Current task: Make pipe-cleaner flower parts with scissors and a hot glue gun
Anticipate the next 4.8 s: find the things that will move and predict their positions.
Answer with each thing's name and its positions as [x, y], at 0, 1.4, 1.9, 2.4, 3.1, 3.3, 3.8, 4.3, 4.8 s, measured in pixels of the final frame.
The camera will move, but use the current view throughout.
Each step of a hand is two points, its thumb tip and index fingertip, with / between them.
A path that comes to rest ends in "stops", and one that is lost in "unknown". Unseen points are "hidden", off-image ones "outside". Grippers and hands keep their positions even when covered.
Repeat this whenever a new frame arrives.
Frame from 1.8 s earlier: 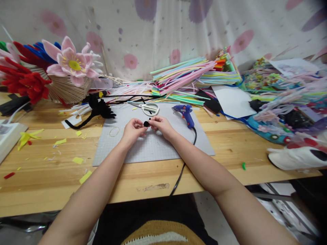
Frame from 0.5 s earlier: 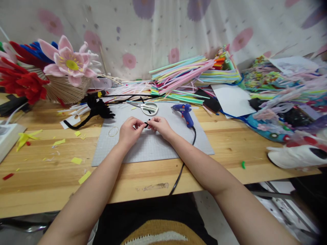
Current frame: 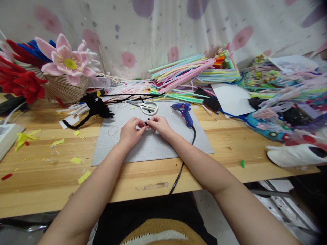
left hand: [146, 126]/[145, 127] [146, 126]/[139, 120] [143, 127]/[141, 123] [135, 118]/[128, 116] [144, 126]/[140, 120] [144, 126]/[138, 120] [145, 127]/[137, 121] [144, 127]/[139, 121] [142, 125]/[132, 120]

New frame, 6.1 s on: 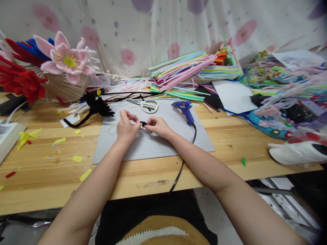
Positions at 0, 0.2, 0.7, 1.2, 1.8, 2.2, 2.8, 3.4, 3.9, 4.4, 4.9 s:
small black pipe-cleaner coil: [144, 124] [143, 122] [144, 122] [144, 121] [137, 121] [137, 122] [133, 122] [134, 124] stops
white-handled scissors: [146, 105] [146, 105] [146, 105] [146, 105] [146, 105] [143, 105] [157, 122] [156, 125] stops
left hand: [137, 121]/[130, 116] [129, 116]/[121, 113] [138, 120]/[132, 114] [144, 123]/[138, 116] [138, 121]/[130, 116] [137, 122]/[132, 116] [132, 121]/[125, 117] [134, 123]/[126, 118] stops
right hand: [144, 126]/[147, 126] [144, 125]/[146, 124] [145, 125]/[147, 124] [146, 124]/[147, 123] [152, 109]/[150, 105] [150, 107]/[151, 105] [160, 128]/[166, 124] stops

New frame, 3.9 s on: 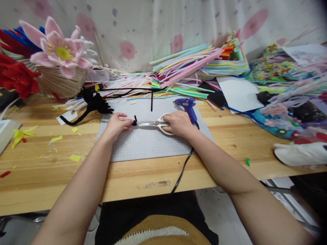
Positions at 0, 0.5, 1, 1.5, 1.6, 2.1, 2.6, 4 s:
small black pipe-cleaner coil: [134, 122] [134, 124] [134, 124] [134, 123] [135, 123] [138, 122] [140, 124] [145, 121]
white-handled scissors: [157, 124] [157, 123] [156, 124] [156, 123] [156, 122] [158, 117] [162, 118] [162, 118]
left hand: [134, 121]/[126, 116] [134, 123]/[126, 116] [133, 122]/[127, 117] [133, 123]/[127, 117] [134, 123]/[126, 117] [138, 121]/[129, 117] [141, 122]/[132, 118] [131, 114]/[123, 106]
right hand: [161, 127]/[166, 122] [162, 127]/[166, 122] [162, 126]/[165, 122] [162, 126]/[166, 123] [162, 126]/[167, 123] [161, 118]/[163, 114] [143, 124]/[143, 124] [145, 120]/[148, 114]

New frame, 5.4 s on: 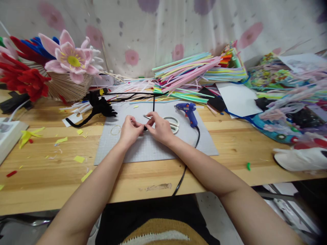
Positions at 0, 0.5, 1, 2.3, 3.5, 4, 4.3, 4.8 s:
blue hot glue gun: [189, 112] [189, 112] [189, 112] [189, 112] [186, 111] [192, 105] [171, 120] [164, 123]
right hand: [147, 126]/[146, 117] [146, 128]/[142, 118] [150, 126]/[147, 112] [149, 121]/[148, 118] [185, 114]/[188, 116] [184, 112]/[182, 114] [166, 126]/[166, 124] [161, 130]/[161, 126]

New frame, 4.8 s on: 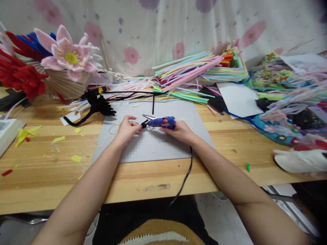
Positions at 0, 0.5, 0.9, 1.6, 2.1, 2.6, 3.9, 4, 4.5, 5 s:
blue hot glue gun: [163, 123] [163, 124] [164, 123] [164, 124] [164, 125] [193, 107] [190, 110] stops
right hand: [160, 129]/[160, 126] [160, 131]/[159, 128] [160, 130]/[160, 126] [160, 130]/[161, 126] [160, 132]/[161, 129] [185, 109]/[183, 116] [147, 118]/[149, 121] [147, 119]/[149, 121] [145, 120]/[149, 122] [144, 121]/[148, 123]

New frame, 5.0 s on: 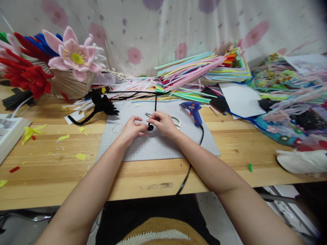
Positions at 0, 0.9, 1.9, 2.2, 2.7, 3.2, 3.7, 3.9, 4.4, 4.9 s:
small black pipe-cleaner coil: [151, 127] [143, 120] [145, 120] [145, 120] [146, 124] [145, 124] [140, 119] stops
white-handled scissors: [165, 119] [165, 119] [165, 119] [165, 119] [165, 119] [165, 119] [161, 121] [161, 112] [150, 113] [149, 114]
left hand: [149, 126]/[141, 120] [140, 121]/[133, 119] [143, 119]/[132, 117] [143, 116]/[137, 118] [146, 120]/[136, 115] [146, 124]/[135, 118] [140, 119]/[130, 116] [139, 118]/[130, 116] [140, 120]/[134, 117] [142, 121]/[135, 117]
right hand: [147, 120]/[150, 123] [149, 126]/[142, 123] [146, 120]/[152, 114] [148, 119]/[155, 113] [148, 122]/[153, 115] [153, 118]/[155, 115] [169, 125]/[169, 122] [168, 120]/[166, 117] [150, 129]/[151, 116] [149, 130]/[152, 118]

